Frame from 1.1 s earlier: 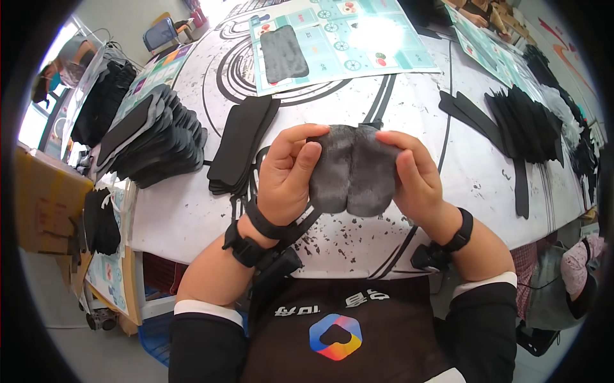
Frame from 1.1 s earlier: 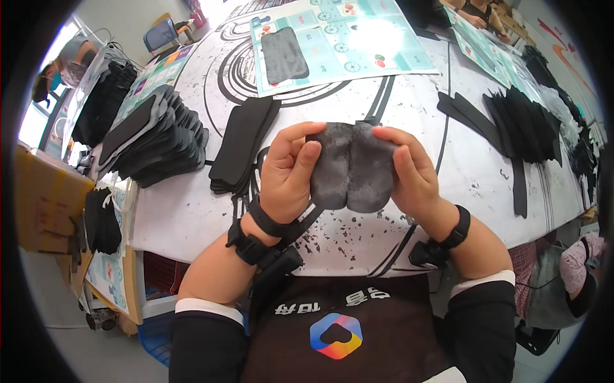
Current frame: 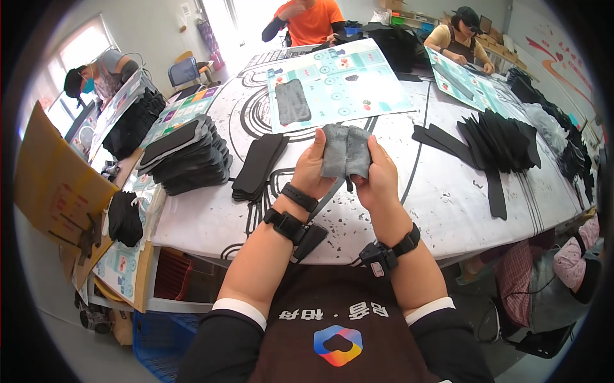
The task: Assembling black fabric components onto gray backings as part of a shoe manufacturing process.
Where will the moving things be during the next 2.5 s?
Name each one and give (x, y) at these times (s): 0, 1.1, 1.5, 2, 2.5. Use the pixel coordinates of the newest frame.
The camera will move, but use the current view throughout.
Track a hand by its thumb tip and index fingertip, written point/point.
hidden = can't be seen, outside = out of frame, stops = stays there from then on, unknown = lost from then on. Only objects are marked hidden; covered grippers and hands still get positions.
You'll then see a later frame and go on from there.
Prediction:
gray fabric backing with black strip: (345, 152) (347, 136) (354, 138) (360, 137) (366, 143)
left hand: (316, 129)/(347, 136) (346, 96)/(347, 117) (352, 103)/(347, 124) (362, 105)/(351, 122) (369, 110)/(357, 124)
right hand: (374, 137)/(357, 136) (363, 114)/(364, 135) (372, 120)/(369, 141) (390, 127)/(369, 138) (378, 130)/(371, 148)

